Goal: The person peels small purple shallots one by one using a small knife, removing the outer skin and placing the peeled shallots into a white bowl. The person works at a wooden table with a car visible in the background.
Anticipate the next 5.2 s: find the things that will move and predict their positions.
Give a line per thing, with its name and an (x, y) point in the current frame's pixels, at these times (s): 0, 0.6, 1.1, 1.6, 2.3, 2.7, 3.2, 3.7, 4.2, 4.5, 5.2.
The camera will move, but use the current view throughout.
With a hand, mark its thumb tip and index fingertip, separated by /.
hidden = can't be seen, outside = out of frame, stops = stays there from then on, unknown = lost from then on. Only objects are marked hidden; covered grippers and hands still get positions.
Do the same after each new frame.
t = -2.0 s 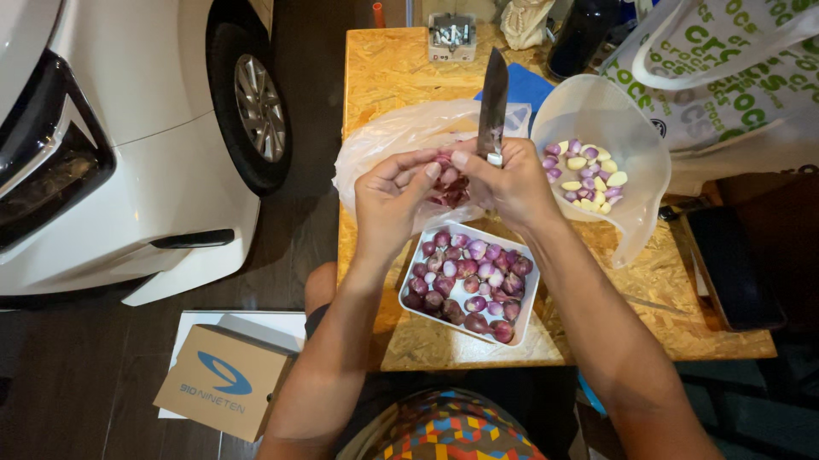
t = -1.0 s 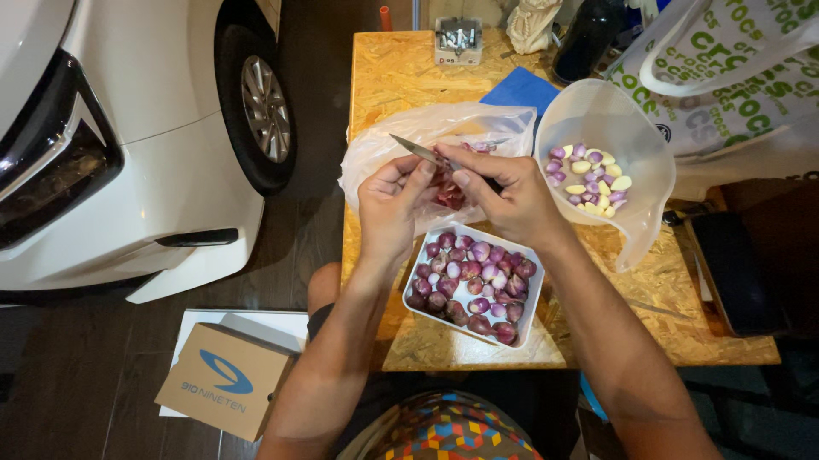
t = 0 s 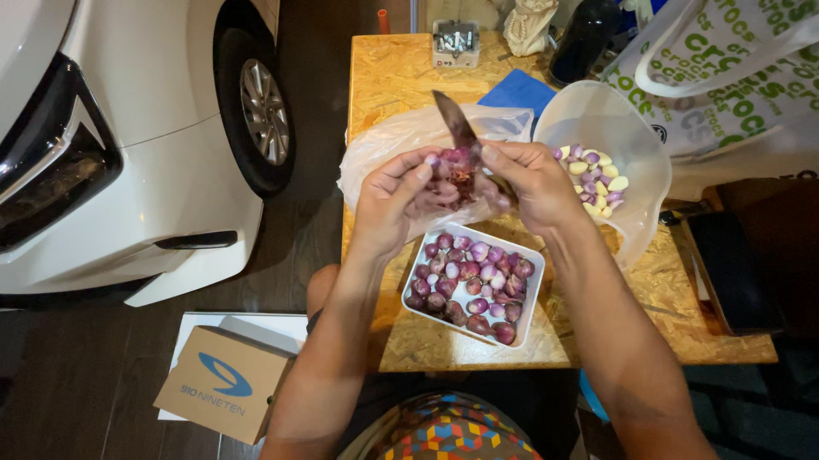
small kitchen knife: (466, 138) (460, 145) (435, 171) (433, 172) (442, 158) (448, 168) (434, 157) (457, 147) (458, 145) (454, 150) (479, 135)
small purple shallot: (436, 164) (426, 159) (422, 158) (424, 161) (428, 163) (427, 164) (426, 159) (429, 162) (421, 159) stops
left hand: (423, 169)/(438, 154) (415, 164)/(431, 148) (405, 164)/(429, 153) (410, 168)/(430, 159) (413, 168)/(431, 154) (416, 167)/(425, 161) (416, 167)/(420, 147) (412, 167)/(421, 143) (405, 164)/(415, 146) (410, 167)/(412, 146) (404, 161)/(411, 140)
right hand: (486, 149)/(467, 160) (463, 167)/(471, 161) (450, 191)/(436, 146) (456, 191)/(436, 154) (464, 176)/(444, 153) (458, 185)/(439, 152) (457, 176)/(437, 152) (479, 159)/(454, 159) (478, 157)/(452, 153) (473, 163)/(447, 154) (496, 147)/(470, 143)

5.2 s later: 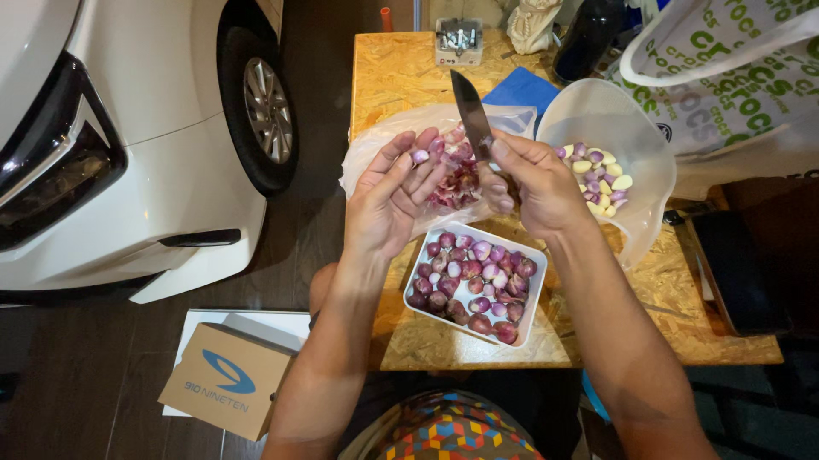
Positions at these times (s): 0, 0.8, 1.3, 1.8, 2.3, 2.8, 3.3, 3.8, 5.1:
small kitchen knife: (480, 133) (492, 120) (484, 144) (452, 139) (437, 159) (436, 169) (475, 144) (468, 142) (496, 123)
small purple shallot: (420, 156) (435, 167) (427, 157) (424, 155) (430, 159) (427, 163) hidden hidden hidden
left hand: (404, 159)/(411, 139) (419, 168)/(427, 148) (412, 169)/(424, 142) (418, 163)/(420, 142) (427, 170)/(419, 142) (428, 174)/(407, 134) (430, 176)/(415, 135) (465, 263)/(476, 245) (450, 219)/(470, 207)
right hand: (496, 145)/(470, 141) (508, 133)/(478, 122) (474, 156)/(466, 132) (469, 163)/(453, 126) (460, 181)/(449, 138) (458, 188)/(438, 152) (478, 155)/(466, 131) (469, 162)/(498, 158) (485, 146)/(469, 152)

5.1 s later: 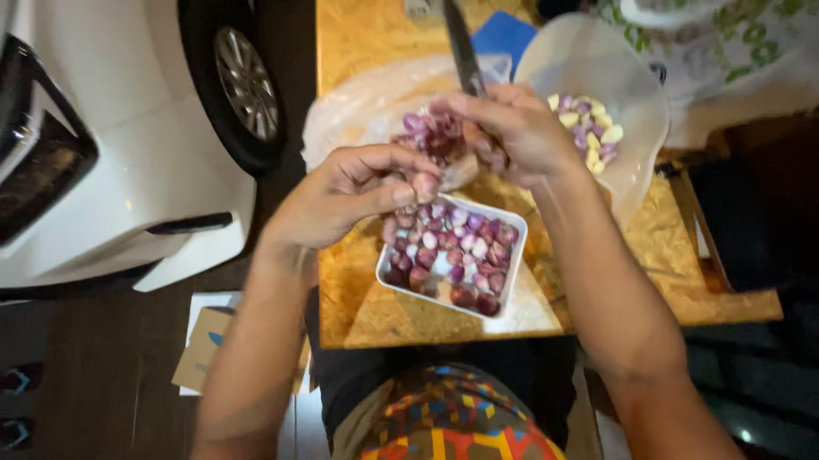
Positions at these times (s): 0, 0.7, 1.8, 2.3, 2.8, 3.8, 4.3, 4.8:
small kitchen knife: (468, 70) (415, 107) (405, 139) (402, 138) (409, 141) (415, 110) (429, 96) (434, 93)
small reddish-brown shallot: (424, 187) (384, 124) (394, 122) (396, 123) (399, 128) (398, 130) (396, 129) (385, 136)
left hand: (414, 189)/(438, 174) (366, 127)/(386, 107) (390, 143)/(395, 99) (393, 146)/(401, 112) (397, 148)/(410, 122) (382, 141)/(404, 110) (379, 135)/(400, 110) (376, 131)/(387, 112)
right hand: (457, 99)/(441, 108) (437, 124)/(422, 86) (428, 154)/(405, 96) (420, 154)/(394, 101) (433, 157)/(409, 107) (439, 115)/(420, 131) (452, 97)/(435, 124) (456, 95)/(435, 117)

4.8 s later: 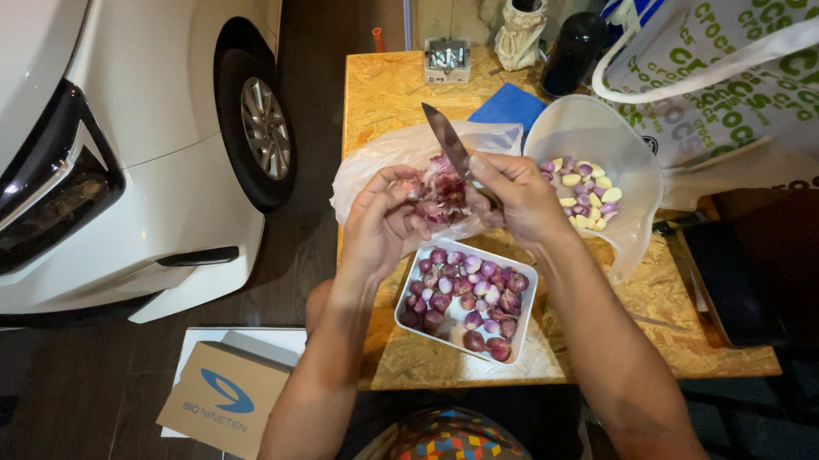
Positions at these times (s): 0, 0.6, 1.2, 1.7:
small reddish-brown shallot: (412, 189) (419, 188) (432, 190) (410, 188)
left hand: (405, 185)/(414, 170) (424, 202)/(415, 169) (431, 203)/(426, 184) (405, 189)/(416, 166)
right hand: (476, 159)/(456, 175) (461, 177)/(454, 169) (441, 187)/(441, 180) (450, 179)/(446, 169)

